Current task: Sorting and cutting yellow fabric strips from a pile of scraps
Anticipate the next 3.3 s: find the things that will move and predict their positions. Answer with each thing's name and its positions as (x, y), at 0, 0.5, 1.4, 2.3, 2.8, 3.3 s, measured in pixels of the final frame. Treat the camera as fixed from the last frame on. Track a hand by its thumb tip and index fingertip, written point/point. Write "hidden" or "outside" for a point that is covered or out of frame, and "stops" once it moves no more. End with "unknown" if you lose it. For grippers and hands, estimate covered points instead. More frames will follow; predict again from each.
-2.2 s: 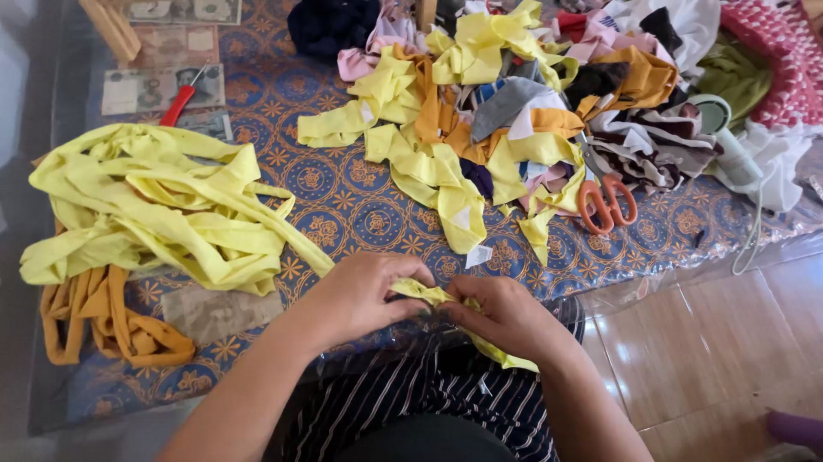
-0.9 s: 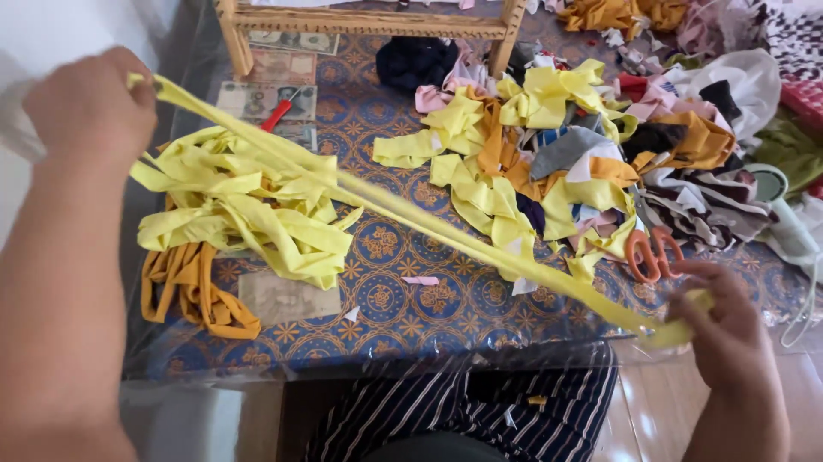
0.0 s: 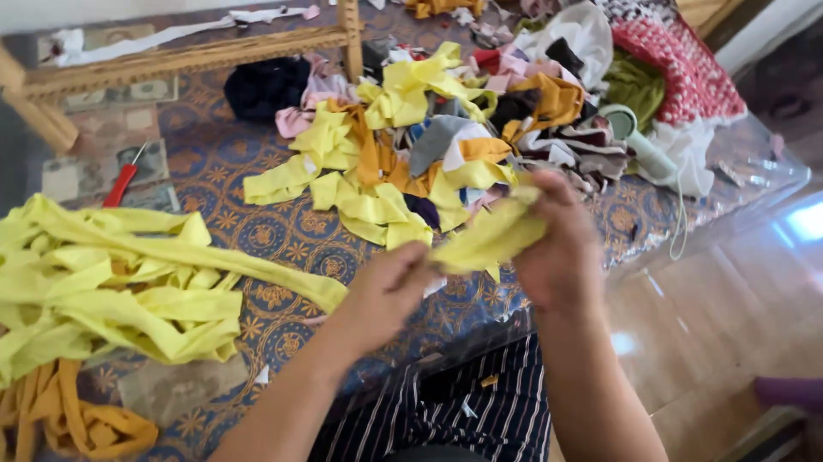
long yellow fabric strip: (478, 241) (442, 271) (397, 338) (418, 308) (406, 301) (332, 235)
left hand: (433, 275)/(437, 269) (413, 325)/(416, 318) (367, 283)/(383, 282) (410, 329)/(415, 310) (401, 311)/(399, 292) (337, 260)/(319, 247)
right hand: (532, 203)/(539, 178) (447, 257)/(420, 260) (415, 296)/(395, 295) (439, 314)/(407, 321) (393, 345)/(392, 339) (361, 379)/(370, 296)

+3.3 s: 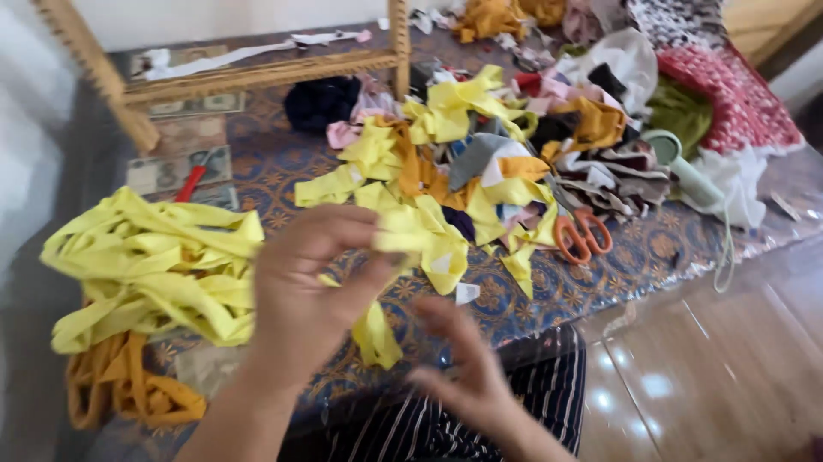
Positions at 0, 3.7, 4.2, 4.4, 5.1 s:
long yellow fabric strip: (396, 239) hidden (447, 300) (449, 278) (466, 260)
left hand: (398, 261)/(384, 248) (184, 214)/(188, 209) (223, 249)/(236, 238) (137, 218)/(147, 206) (304, 194)/(309, 133)

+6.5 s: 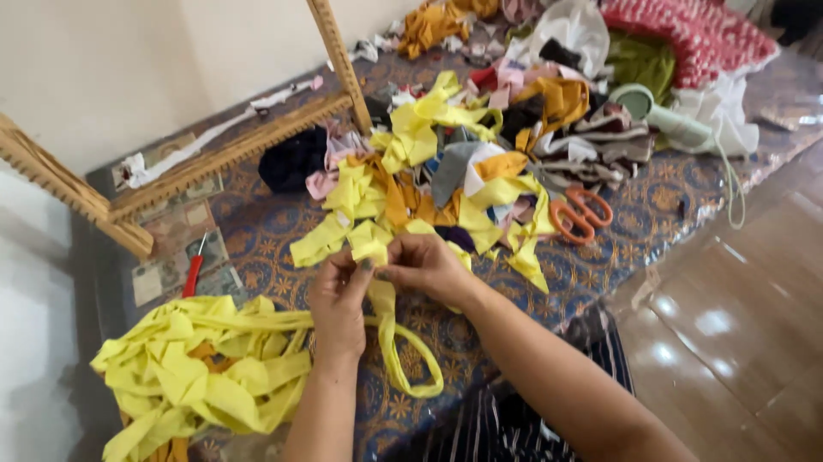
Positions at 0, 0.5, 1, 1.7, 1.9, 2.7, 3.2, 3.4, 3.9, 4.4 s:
long yellow fabric strip: (385, 314) (380, 308) (387, 307) (402, 311) (382, 306) (366, 301) (377, 294) stops
left hand: (374, 260)/(373, 263) (372, 262)/(369, 266) (392, 269)/(381, 268) (385, 267)/(379, 268) (352, 262)/(348, 264) (358, 264)/(354, 267) (375, 264)/(376, 268) (373, 263)/(373, 268) (364, 260)/(366, 267) (356, 263)/(355, 259)
right hand: (379, 278)/(386, 267) (377, 268)/(378, 262) (389, 247)/(386, 239) (384, 254)/(386, 242) (371, 281)/(370, 257) (380, 265)/(376, 248) (381, 257)/(381, 250) (388, 248)/(384, 247) (389, 245)/(379, 244) (414, 231)/(412, 225)

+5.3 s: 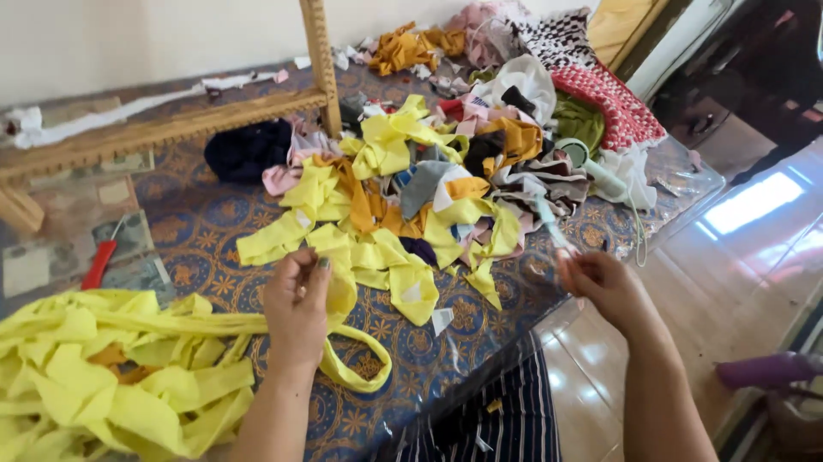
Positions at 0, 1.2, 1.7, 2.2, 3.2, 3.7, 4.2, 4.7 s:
long yellow fabric strip: (339, 305) (308, 328) (312, 321) (314, 328) (337, 330) (342, 331) (344, 331) (360, 349)
orange-handled scissors: (558, 241) (363, 334) (362, 338) (353, 350) (423, 258) (430, 253) stops
left hand: (330, 266)/(331, 258) (303, 273)/(298, 262) (308, 278)/(303, 268) (301, 283)/(291, 280) (341, 285)/(334, 284) (352, 285)/(348, 282) (351, 285)/(348, 281) (302, 269)/(309, 264)
right hand: (570, 275)/(571, 272) (354, 383)/(365, 363) (361, 373)/(360, 371) (366, 385)/(367, 393) (417, 289)/(423, 286) (404, 272)/(394, 268) (390, 274)/(392, 253) (432, 231)/(423, 241)

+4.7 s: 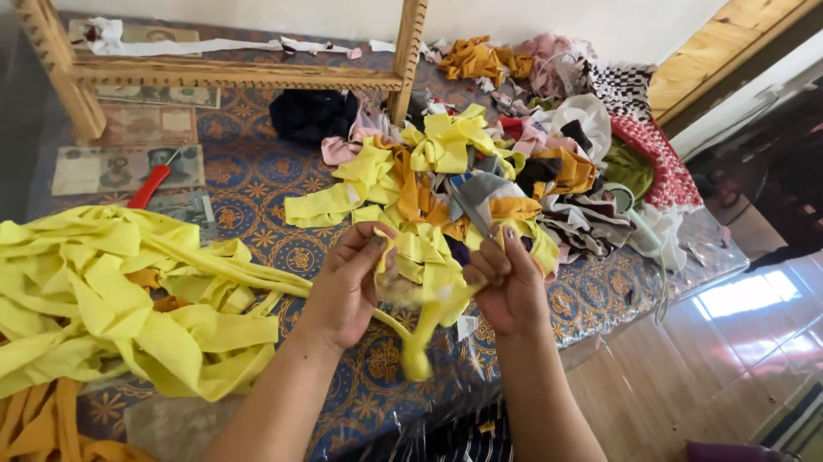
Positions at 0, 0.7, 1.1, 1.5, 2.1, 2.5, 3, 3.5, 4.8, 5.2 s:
long yellow fabric strip: (418, 327) (403, 322) (404, 323) (410, 324) (398, 322) (391, 317) (397, 322) (393, 319) (389, 328) (387, 324)
left hand: (384, 236)/(391, 233) (422, 276)/(420, 264) (415, 276)/(419, 271) (407, 281)/(414, 288) (404, 263)/(394, 263) (391, 244)/(387, 248) (413, 276)/(418, 272) (401, 262)/(399, 244) (391, 277)/(398, 265) (380, 250)/(382, 248)
right hand: (508, 231)/(498, 238) (434, 262)/(438, 245) (434, 261)/(429, 257) (433, 259)/(421, 264) (410, 285)/(408, 278) (407, 293)/(403, 289) (431, 272)/(430, 269) (428, 268)/(423, 248) (402, 290)/(405, 281) (397, 298)/(394, 293)

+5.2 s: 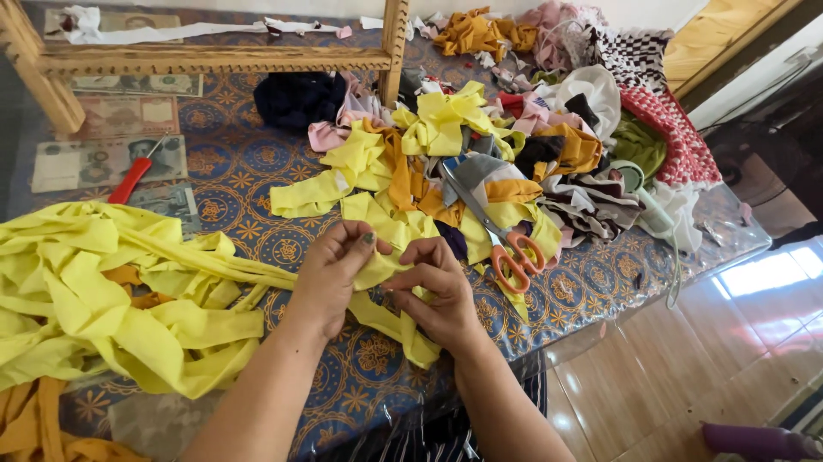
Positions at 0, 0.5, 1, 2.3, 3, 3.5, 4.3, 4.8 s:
long yellow fabric strip: (379, 314) (390, 320) (392, 322) (393, 323) (391, 315) (396, 310) (390, 317) (392, 316)
left hand: (371, 238)/(373, 235) (408, 269)/(408, 264) (415, 278)/(413, 269) (399, 265)/(407, 259) (398, 260)/(400, 257) (386, 249)/(391, 253) (397, 262)/(394, 261) (382, 254)/(400, 247)
right hand: (388, 288)/(384, 283) (422, 264)/(419, 262) (419, 265)/(409, 261) (407, 272)/(410, 262) (408, 269)/(410, 263) (419, 268)/(416, 280) (417, 258)/(416, 260) (432, 261)/(422, 262)

